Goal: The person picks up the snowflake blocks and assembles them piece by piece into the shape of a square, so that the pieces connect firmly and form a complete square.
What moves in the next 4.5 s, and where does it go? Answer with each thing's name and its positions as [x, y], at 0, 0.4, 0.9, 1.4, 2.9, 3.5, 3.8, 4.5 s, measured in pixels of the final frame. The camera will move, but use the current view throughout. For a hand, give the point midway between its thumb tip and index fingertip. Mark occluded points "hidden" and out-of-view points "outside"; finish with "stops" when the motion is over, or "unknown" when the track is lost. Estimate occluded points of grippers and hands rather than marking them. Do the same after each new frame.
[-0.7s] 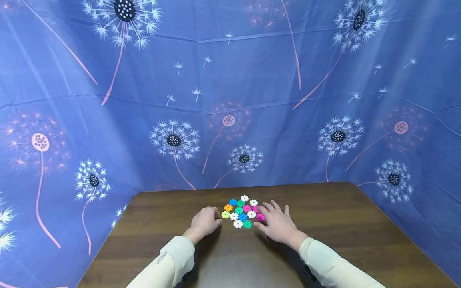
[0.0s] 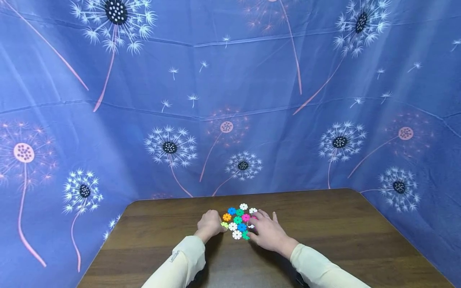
yellow-green snowflake block: [225, 225] [218, 231] [209, 230] [212, 227] [226, 232] [228, 233] [229, 234] [227, 237]
left hand: [227, 231] [221, 237] [213, 235] [218, 232] [232, 235] [233, 236] [233, 238] [242, 238]
right hand: [253, 233] [243, 235] [241, 237] [244, 242] [240, 236] stops

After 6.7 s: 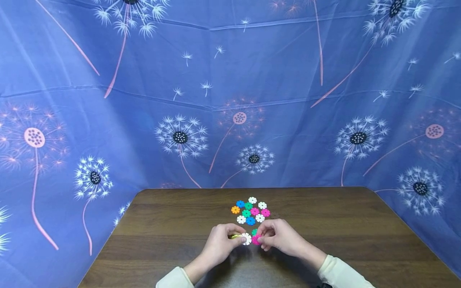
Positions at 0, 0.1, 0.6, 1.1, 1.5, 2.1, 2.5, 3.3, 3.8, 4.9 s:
yellow-green snowflake block: [236, 236] [236, 236] [236, 236] [237, 235] [238, 236] [241, 246] [236, 236] stops
pink snowflake block: [256, 240] [256, 240] [256, 240] [255, 239] [254, 239] [254, 237] [252, 240] [245, 239] [245, 239] [250, 239]
gray-brown snowflake block: hidden hidden hidden hidden hidden hidden hidden hidden [271, 234] [259, 240]
right hand: [262, 243] [262, 244] [261, 244] [261, 243] [258, 244] [258, 241] [259, 241] [280, 218] [275, 234] [262, 242]

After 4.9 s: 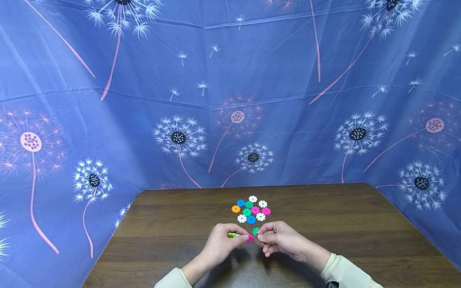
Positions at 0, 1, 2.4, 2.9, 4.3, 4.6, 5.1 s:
yellow-green snowflake block: [232, 235] [232, 235] [233, 240] [238, 273] [236, 271] [240, 269] [241, 270]
white snowflake block: hidden hidden [239, 238] [242, 262] [239, 259] [241, 257] [243, 257]
pink snowflake block: [250, 238] [250, 238] [252, 237] [246, 250] [241, 248] [243, 246] [243, 245]
gray-brown snowflake block: [259, 239] [259, 239] [257, 236] [251, 243] [245, 239] stops
white snowflake block: [261, 217] [261, 217] [261, 217] [261, 217] [264, 235] [257, 239] [254, 239]

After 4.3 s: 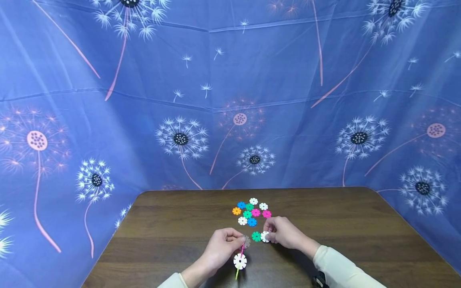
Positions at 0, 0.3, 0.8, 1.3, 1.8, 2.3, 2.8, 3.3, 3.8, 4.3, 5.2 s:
yellow-green snowflake block: [237, 273] [241, 271] [242, 272] [241, 274] [238, 274] [231, 271] [231, 271] [234, 272] [234, 272] [234, 274] [238, 284]
white snowflake block: [240, 261] [242, 259] [244, 259] [243, 262] [240, 262] [231, 259] [232, 258] [236, 259] [235, 260] [236, 262] [236, 272]
pink snowflake block: [242, 250] [244, 248] [244, 247] [245, 249] [241, 250] [233, 247] [233, 247] [237, 247] [237, 248] [239, 250] [235, 262]
white snowflake block: [265, 237] [258, 241] [256, 241] [253, 243] [249, 242] [241, 240] [242, 239] [245, 241] [245, 242] [247, 243] hidden
green snowflake block: [256, 237] [256, 237] [256, 237] [256, 237] [256, 237] [256, 236] [258, 243] [257, 244] [256, 245] [255, 246] [249, 247]
left hand: [250, 242] [251, 241] [252, 241] [251, 244] [249, 244] [239, 241] [240, 240] [243, 241] [244, 242] [245, 244] [254, 248]
right hand: [270, 239] [264, 244] [260, 245] [258, 247] [255, 248] [260, 236] [262, 247] [261, 246] [259, 246] [259, 247] [253, 244]

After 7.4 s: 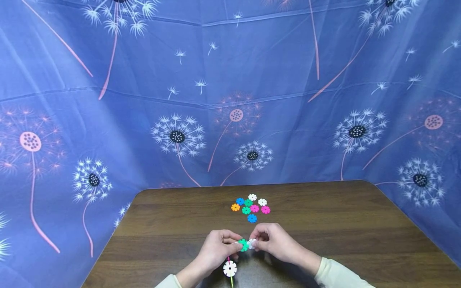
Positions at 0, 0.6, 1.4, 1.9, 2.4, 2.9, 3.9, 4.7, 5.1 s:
yellow-green snowflake block: [232, 281] [234, 281] [222, 283] [221, 282] [221, 282] [223, 282] [224, 283] hidden hidden
white snowflake block: [230, 269] [231, 269] [220, 272] [220, 271] [218, 270] [222, 270] [223, 272] [235, 282] [228, 280]
pink snowflake block: [229, 258] [230, 259] hidden hidden hidden hidden hidden [230, 271] [225, 270]
green snowflake block: [243, 245] [244, 246] [238, 251] [236, 251] hidden hidden hidden [242, 256] [239, 257]
white snowflake block: [251, 243] [251, 244] [243, 246] [242, 246] [241, 244] [244, 244] stops
pink snowflake block: [266, 210] [266, 210] [266, 210] [265, 209] [265, 230] [255, 242] stops
right hand: [255, 247] [254, 248] [260, 228] [270, 213] [268, 235] [258, 247] [255, 249] [255, 243] [252, 239]

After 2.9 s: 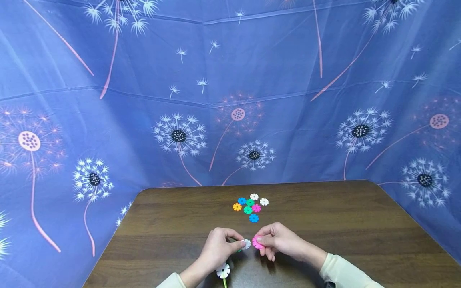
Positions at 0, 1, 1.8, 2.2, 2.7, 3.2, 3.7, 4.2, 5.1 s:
yellow-green snowflake block: [225, 282] [225, 283] hidden hidden hidden hidden hidden [247, 286] outside
white snowflake block: [223, 270] [224, 272] [237, 282] [230, 281] [227, 280] [228, 280] [229, 280] [238, 277] [240, 279]
pink snowflake block: [257, 242] [255, 246] [257, 243] [254, 243] [250, 241] [252, 242] [250, 240] [246, 237] [246, 235]
white snowflake block: [264, 202] [264, 202] [264, 202] [264, 202] [264, 202] [264, 202] [266, 217] [261, 238] [254, 239]
right hand: [260, 247] [256, 249] [257, 243] [254, 239] [269, 211] [270, 204] [273, 220] [267, 241] [259, 247]

